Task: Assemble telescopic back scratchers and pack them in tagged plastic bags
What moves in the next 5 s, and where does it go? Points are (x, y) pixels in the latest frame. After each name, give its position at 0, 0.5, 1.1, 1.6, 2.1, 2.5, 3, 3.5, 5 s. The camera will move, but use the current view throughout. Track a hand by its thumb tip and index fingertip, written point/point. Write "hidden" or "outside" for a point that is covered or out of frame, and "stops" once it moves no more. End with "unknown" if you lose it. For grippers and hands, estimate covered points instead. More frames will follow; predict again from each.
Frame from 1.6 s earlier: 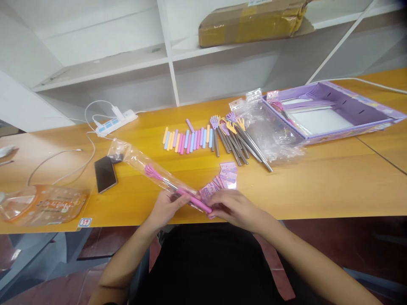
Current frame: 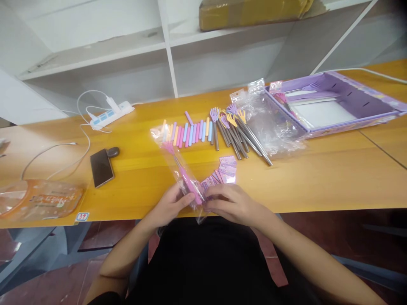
pink telescopic back scratcher: (182, 174) (184, 171) (186, 175) (186, 174) (189, 177) (192, 208) (191, 224) (192, 218) (192, 214)
long clear plastic bag: (179, 170) (181, 165) (181, 167) (181, 165) (183, 169) (192, 201) (192, 219) (193, 216) (193, 209)
purple printed tag card: hidden hidden hidden hidden hidden (211, 192) (211, 192) (210, 194) (200, 159)
left hand: (195, 194)/(199, 190) (197, 194)/(196, 186) (205, 208)/(199, 193) (202, 203)/(202, 196) (203, 202)/(201, 201) (190, 189)/(189, 182) (190, 189)/(189, 179) (194, 193)/(189, 182) (199, 162)/(200, 161)
right hand: (209, 206)/(205, 207) (207, 210)/(204, 210) (208, 204)/(208, 205) (206, 205)/(199, 183) (207, 204)/(199, 179) (206, 249)/(192, 252) (210, 191)/(212, 180) (214, 190)/(218, 191) (206, 158)/(208, 157)

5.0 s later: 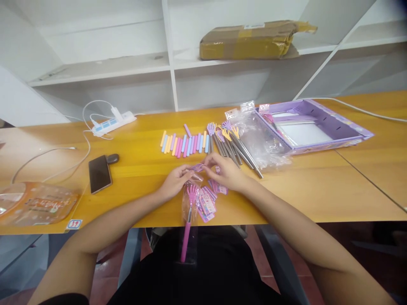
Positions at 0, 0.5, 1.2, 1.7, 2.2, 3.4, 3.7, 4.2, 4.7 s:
right hand: (203, 168)/(205, 167) (204, 165)/(201, 165) (201, 171)/(191, 163) (199, 171)/(199, 165) (200, 170)/(199, 163) (203, 173)/(205, 175) (202, 170)/(205, 171) (201, 172)/(206, 174) (202, 165)/(202, 169)

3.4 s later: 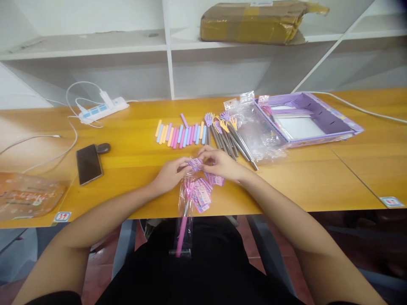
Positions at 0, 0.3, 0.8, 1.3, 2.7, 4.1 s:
pink telescopic back scratcher: (185, 216) (186, 216) (186, 216) (185, 215) (185, 215) (196, 198)
long clear plastic bag: (186, 211) (187, 211) (186, 210) (186, 209) (187, 210) (196, 198)
purple printed tag card: (196, 164) (196, 164) (196, 166) (194, 164) (194, 169) (177, 149)
left hand: (193, 168)/(195, 163) (193, 168)/(195, 163) (193, 168)/(194, 164) (194, 167)/(198, 160) (187, 163)/(193, 166) (186, 159)/(182, 148)
right hand: (199, 166)/(202, 167) (199, 163)/(202, 163) (198, 164)/(203, 167) (200, 157)/(199, 161) (198, 161)/(198, 161) (200, 183)/(198, 181)

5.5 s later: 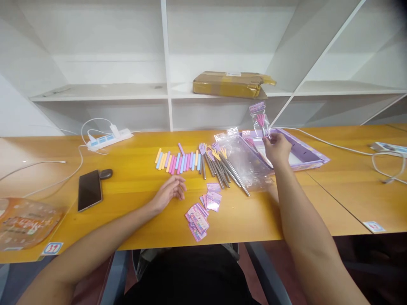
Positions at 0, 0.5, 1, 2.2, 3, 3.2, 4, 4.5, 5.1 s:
pink telescopic back scratcher: (265, 136) (260, 150) hidden (255, 150) stops
long clear plastic bag: (263, 131) (259, 146) hidden (254, 149) stops
purple printed tag card: (257, 108) (248, 128) hidden (245, 132) stops
yellow handle grip: (158, 156) (158, 156) (158, 156) (159, 154) (155, 160) (149, 161) (181, 213) (183, 215) (179, 215)
yellow-claw telescopic back scratcher: (231, 167) (231, 167) (231, 167) (231, 167) (235, 161) (239, 147) (227, 200) (227, 203) (226, 209)
left hand: (180, 180)/(183, 183) (182, 182)/(185, 185) (184, 184)/(187, 187) (157, 163)/(160, 159) (154, 165)/(152, 163) (150, 169)/(148, 165) (175, 215)/(181, 213) stops
right hand: (264, 138)/(267, 136) (262, 148)/(262, 145) unknown

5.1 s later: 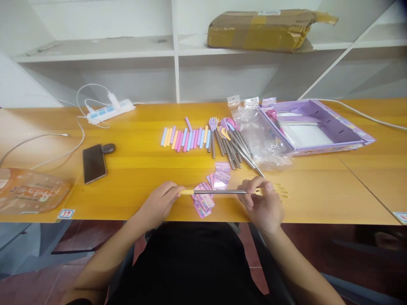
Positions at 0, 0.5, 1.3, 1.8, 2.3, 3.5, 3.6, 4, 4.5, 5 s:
yellow handle grip: (182, 192) (182, 194) (185, 196) (184, 197) (185, 199) (125, 186) (110, 184) (109, 189) (99, 188) (169, 197)
yellow-claw telescopic back scratcher: (237, 191) (237, 193) (219, 196) (212, 197) (212, 198) (209, 184) (211, 182) (218, 188) (214, 189) (195, 199)
left hand: (177, 194)/(186, 191) (177, 196)/(187, 191) (179, 200)/(191, 192) (178, 200)/(191, 192) (179, 201)/(191, 193) (138, 187)/(149, 184) (126, 185)/(137, 182) (130, 188)/(128, 186) (110, 181)/(111, 191) (174, 197)/(178, 200)
right hand: (267, 180)/(251, 195) (267, 183)/(250, 198) (232, 184)/(222, 201) (224, 186)/(213, 203) (221, 188)/(211, 204) (275, 186)/(267, 189) (298, 183)/(293, 187) (313, 185)/(311, 186) (314, 187)/(310, 187) (216, 204)/(201, 200)

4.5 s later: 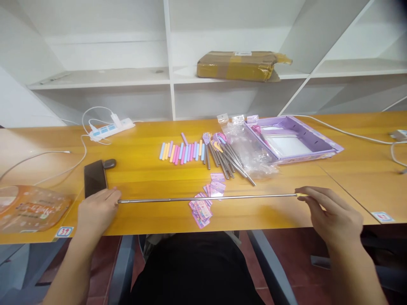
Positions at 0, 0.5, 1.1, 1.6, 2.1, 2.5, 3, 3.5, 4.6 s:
yellow handle grip: (102, 202) (169, 209) (170, 206) (137, 208) (113, 206) (116, 203) (135, 207) (164, 205) (165, 205)
yellow-claw telescopic back scratcher: (211, 198) (194, 210) (193, 207) (205, 207) (217, 206) (212, 198) (209, 198) (191, 204) (196, 202)
left hand: (113, 195)/(113, 205) (174, 208)/(178, 212) (177, 204)/(179, 209) (144, 206)/(148, 211) (123, 202)/(125, 208) (128, 200)/(130, 206) (143, 205)/(146, 210) (172, 204)/(174, 209) (171, 205)/(173, 208)
right hand: (299, 192)/(295, 192) (214, 212)/(200, 209) (208, 210)/(202, 208) (259, 203)/(253, 209) (308, 204)/(309, 219) (298, 194)/(300, 208) (274, 195)/(276, 199) (217, 203)/(221, 211) (221, 198)/(223, 208)

